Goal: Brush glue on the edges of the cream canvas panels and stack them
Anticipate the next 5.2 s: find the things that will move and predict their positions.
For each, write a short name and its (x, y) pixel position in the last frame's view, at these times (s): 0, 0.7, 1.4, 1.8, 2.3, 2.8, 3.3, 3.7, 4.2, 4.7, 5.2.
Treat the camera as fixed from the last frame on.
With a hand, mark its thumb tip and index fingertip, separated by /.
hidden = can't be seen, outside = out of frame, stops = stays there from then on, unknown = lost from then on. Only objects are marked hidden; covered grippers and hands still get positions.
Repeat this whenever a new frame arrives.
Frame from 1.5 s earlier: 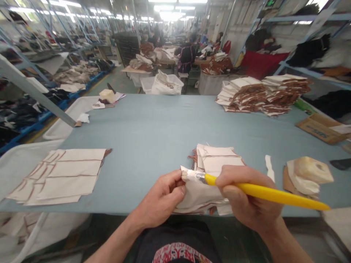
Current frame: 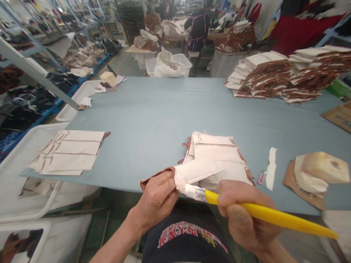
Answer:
yellow-handled glue brush: (250, 210) (232, 170) (188, 189) (184, 157) (184, 127) (171, 213) (195, 195) (208, 190) (212, 176) (203, 170) (200, 155)
cream canvas panel with brown lining: (189, 174) (174, 180) (165, 190) (154, 188) (159, 165) (157, 175) (161, 177) (162, 174) (178, 176) (175, 182) (169, 188)
left hand: (175, 185)/(185, 193) (167, 180)/(175, 180) (162, 182)/(170, 177) (151, 179)/(164, 171) (154, 178)/(155, 188) (162, 179)/(159, 191) (164, 175)/(166, 187) (167, 167)/(174, 175) (177, 166)/(181, 165) (173, 166)/(174, 164) (169, 173)/(169, 170)
right hand: (228, 201)/(219, 202) (223, 161)/(215, 173) (171, 181)/(166, 189) (179, 157)/(175, 149) (181, 122)/(181, 123) (163, 208)/(159, 209) (185, 188)/(178, 190) (196, 185)/(188, 184) (193, 167)/(189, 169) (192, 167)/(186, 166) (193, 153)/(188, 148)

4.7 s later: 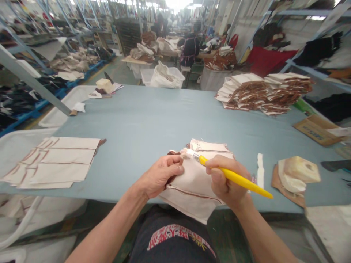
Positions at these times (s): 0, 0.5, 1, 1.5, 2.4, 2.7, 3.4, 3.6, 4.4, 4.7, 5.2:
yellow-handled glue brush: (222, 172) (215, 159) (210, 143) (211, 220) (235, 179) (242, 180) (204, 155) (215, 145) (206, 190) (216, 207) (221, 192)
cream canvas panel with brown lining: (192, 186) (189, 192) (182, 181) (175, 183) (200, 191) (200, 191) (191, 184) (192, 175) (181, 172) (184, 175) (185, 172)
left hand: (190, 171)/(187, 170) (191, 176)/(186, 174) (174, 190)/(163, 200) (174, 190)/(173, 200) (197, 181)/(190, 185) (197, 176)/(192, 181) (186, 166)/(184, 169) (174, 162)/(177, 174) (173, 185)/(176, 195) (179, 190)/(182, 198) (180, 186)/(183, 193)
right hand: (212, 170)/(205, 169) (209, 158)/(204, 153) (208, 141)/(203, 140) (200, 209)/(193, 212) (225, 175)/(217, 176) (225, 174)/(218, 174) (201, 151)/(195, 150) (208, 142)/(202, 144) (192, 186)/(188, 191) (204, 204)/(201, 208) (206, 196)/(201, 199)

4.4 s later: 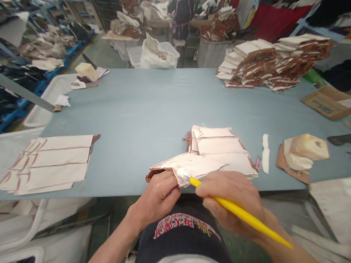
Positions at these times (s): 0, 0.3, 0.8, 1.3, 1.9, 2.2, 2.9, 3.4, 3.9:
yellow-handled glue brush: (226, 203) (243, 225) (250, 207) (254, 218) (227, 159) (236, 160) (277, 206) (265, 219) (262, 177)
cream canvas panel with brown lining: (186, 168) (189, 171) (191, 167) (191, 166) (187, 169) (190, 170) (199, 179) (204, 191) (205, 191)
left hand: (178, 184)/(183, 196) (186, 190)/(189, 198) (186, 185)/(191, 192) (187, 180)/(194, 189) (190, 188)/(198, 191) (190, 189)/(198, 197) (193, 185)/(187, 185) (206, 195)/(199, 195) (197, 192)/(196, 185)
right hand: (206, 198)/(201, 203) (225, 222)/(220, 225) (228, 212)/(220, 215) (246, 226)/(236, 229) (217, 144)/(219, 159) (227, 148)/(227, 162) (248, 188)/(241, 192) (229, 209)/(230, 226) (255, 176)/(233, 172)

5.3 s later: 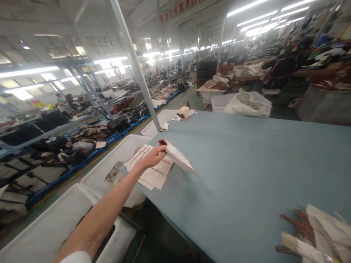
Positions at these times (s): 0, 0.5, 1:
cream canvas panel with brown lining: (178, 156) (157, 167) (157, 167)
left hand: (167, 156)/(168, 156) (140, 165)/(143, 165) (168, 160)/(168, 156)

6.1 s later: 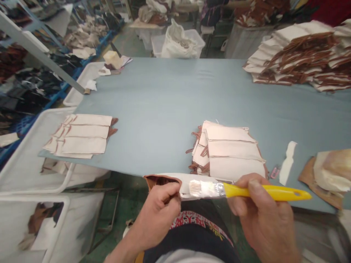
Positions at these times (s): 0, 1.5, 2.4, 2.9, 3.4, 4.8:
yellow-handled glue brush: (247, 191) (269, 182) (280, 184) outside outside outside
cream canvas panel with brown lining: (186, 186) (213, 185) (207, 175) (243, 176) (253, 178) (275, 189)
left hand: (182, 199)/(183, 213) (210, 198)/(223, 210) (204, 188)/(215, 201) (235, 165)/(229, 151) (256, 174)/(248, 159) (304, 193)/(282, 177)
right hand: (247, 177)/(238, 187) (272, 161)/(257, 176) (282, 167)/(269, 178) outside/(323, 171) unknown

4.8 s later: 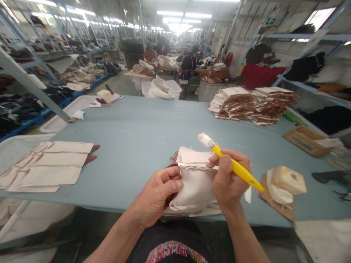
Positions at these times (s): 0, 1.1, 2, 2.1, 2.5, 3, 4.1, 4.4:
yellow-handled glue brush: (230, 162) (226, 192) (255, 190) (258, 199) (260, 222) (251, 181) (213, 189) (228, 190)
cream canvas panel with brown lining: (197, 188) (178, 195) (202, 207) (203, 209) (204, 221) (208, 216) (174, 201) (190, 209)
left hand: (195, 183)/(200, 180) (181, 202)/(185, 215) (191, 190)/(195, 188) (195, 191)/(198, 187) (202, 202)/(206, 195) (207, 205)/(210, 196) (171, 208)/(173, 222) (176, 193)/(171, 206)
right hand: (224, 159)/(222, 155) (223, 180)/(220, 193) (251, 174)/(243, 187) (252, 184)/(239, 195) (249, 213)/(235, 208) (238, 174)/(233, 167) (209, 175)/(206, 187) (223, 176)/(217, 188)

